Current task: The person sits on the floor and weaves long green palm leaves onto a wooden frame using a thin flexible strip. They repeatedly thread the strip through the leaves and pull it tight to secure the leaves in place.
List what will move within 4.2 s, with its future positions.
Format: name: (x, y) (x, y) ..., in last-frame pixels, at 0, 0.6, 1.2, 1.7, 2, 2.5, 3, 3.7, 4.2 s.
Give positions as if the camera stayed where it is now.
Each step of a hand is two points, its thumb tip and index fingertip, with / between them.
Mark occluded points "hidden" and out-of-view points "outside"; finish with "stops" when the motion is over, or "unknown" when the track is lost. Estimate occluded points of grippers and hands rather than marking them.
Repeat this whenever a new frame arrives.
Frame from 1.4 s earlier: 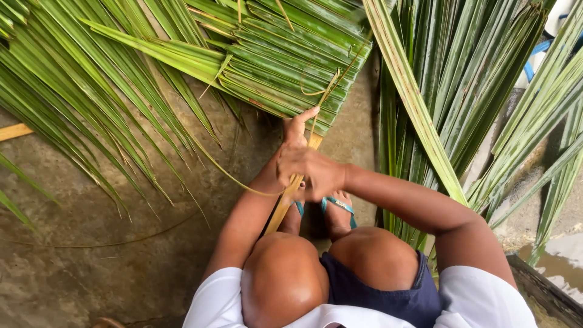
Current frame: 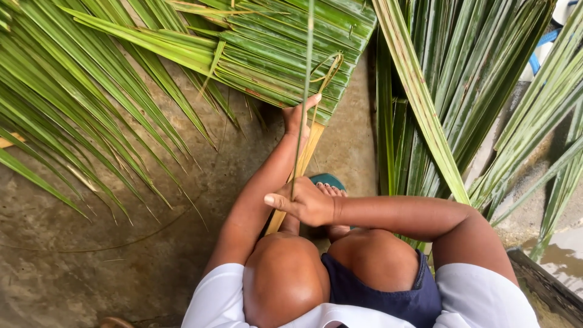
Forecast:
thin flexible weaving strip: (299, 146) (316, 121) (318, 157) (332, 134) (327, 142) (318, 143) (364, 167) stops
bunch of long pale green palm leaves: (419, 96) (419, 96) (419, 96) (419, 96) (419, 96) (419, 96) (419, 96) (439, 101) (470, 101)
left hand: (327, 94)/(310, 97) (326, 89)/(313, 92) (323, 94)/(306, 96) (321, 89)/(305, 94) (326, 88)/(306, 89) (313, 91)/(300, 92) (306, 133)/(304, 117) (320, 140)/(313, 120) (319, 140)/(319, 132)
right hand: (268, 202)/(294, 208) (287, 141)/(300, 165) (276, 178)/(285, 205) (293, 161)/(294, 157) (290, 145)/(299, 176) (281, 152)/(288, 184) (414, 126)/(483, 101) (402, 122)/(449, 102) (435, 126)/(477, 109)

